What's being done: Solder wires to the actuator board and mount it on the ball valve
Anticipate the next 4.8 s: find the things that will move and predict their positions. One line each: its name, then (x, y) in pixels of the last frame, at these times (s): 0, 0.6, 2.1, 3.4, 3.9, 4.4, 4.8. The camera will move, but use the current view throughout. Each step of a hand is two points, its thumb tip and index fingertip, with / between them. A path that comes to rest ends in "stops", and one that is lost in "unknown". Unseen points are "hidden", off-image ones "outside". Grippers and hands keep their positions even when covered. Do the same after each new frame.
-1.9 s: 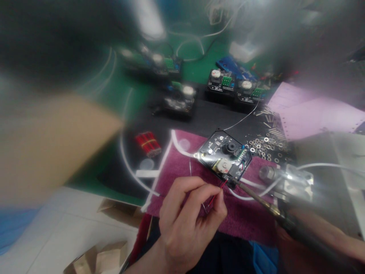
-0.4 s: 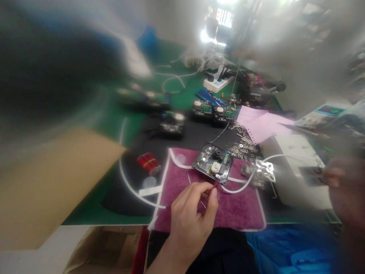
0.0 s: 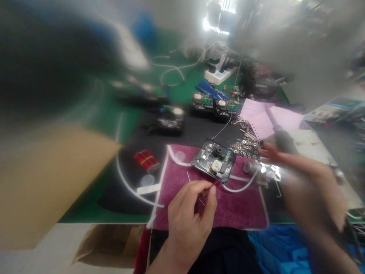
black actuator with circuit board: (214, 161) (215, 159) (219, 168) hidden hidden (212, 170) (215, 175)
soldering iron: (284, 143) (249, 144) (281, 156) (253, 155) (267, 160) (285, 165) (289, 161)
metal ball valve: (263, 172) (263, 172) (269, 177) hidden hidden (275, 166) (264, 169)
thin red wire: (216, 182) (206, 179) (196, 193) hidden hidden hidden hidden
left hand: (211, 192)/(213, 188) (206, 184)/(205, 177) (222, 187)/(201, 155) unknown
right hand: (260, 178)/(267, 156) (221, 183)/(235, 149) (255, 192)/(266, 169) (236, 185)/(243, 166) unknown

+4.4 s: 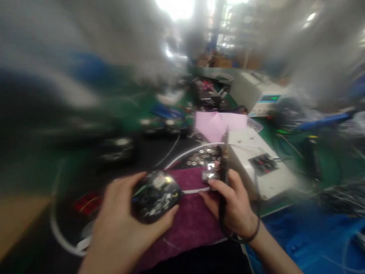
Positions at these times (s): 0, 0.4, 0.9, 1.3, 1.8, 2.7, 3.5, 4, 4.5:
black actuator with circuit board: (156, 196) (162, 201) (175, 198) (185, 201) (187, 192) (191, 196) (191, 197) (186, 198) (178, 200)
soldering iron: (224, 169) (228, 163) (229, 164) (227, 166) (232, 164) (230, 162) (231, 161) (231, 162) (229, 167)
metal ball valve: (212, 173) (211, 178) (209, 180) (209, 180) (212, 179) (211, 180) (212, 179) (212, 179) (205, 182)
thin red wire: hidden hidden hidden hidden (175, 166) (167, 176) (166, 179) hidden hidden
left hand: (170, 201)/(150, 178) (168, 222)/(151, 178) (188, 217)/(149, 182) (184, 224)/(182, 171) (203, 209)/(171, 177) (168, 179)/(165, 166) (165, 181)/(166, 178) (171, 192)/(174, 188) (171, 191)/(173, 191)
right hand: (209, 194)/(208, 183) (205, 195)/(210, 181) (205, 193)/(213, 182) (206, 194)/(211, 180) (206, 198)/(217, 180) (207, 195)/(217, 180) (207, 194)/(217, 179) (207, 195)/(217, 180) (213, 203)/(216, 193)

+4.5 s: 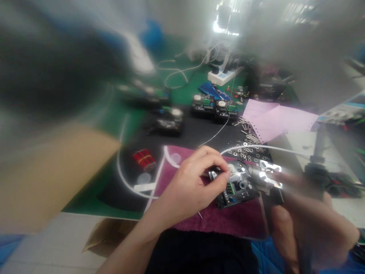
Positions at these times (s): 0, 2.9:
black actuator with circuit board: (233, 184) (241, 184)
metal ball valve: (266, 177) (276, 173)

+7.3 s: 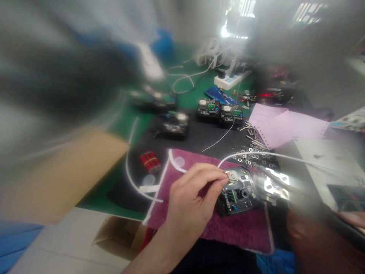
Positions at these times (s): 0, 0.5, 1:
metal ball valve: (272, 184) (264, 184) (257, 184)

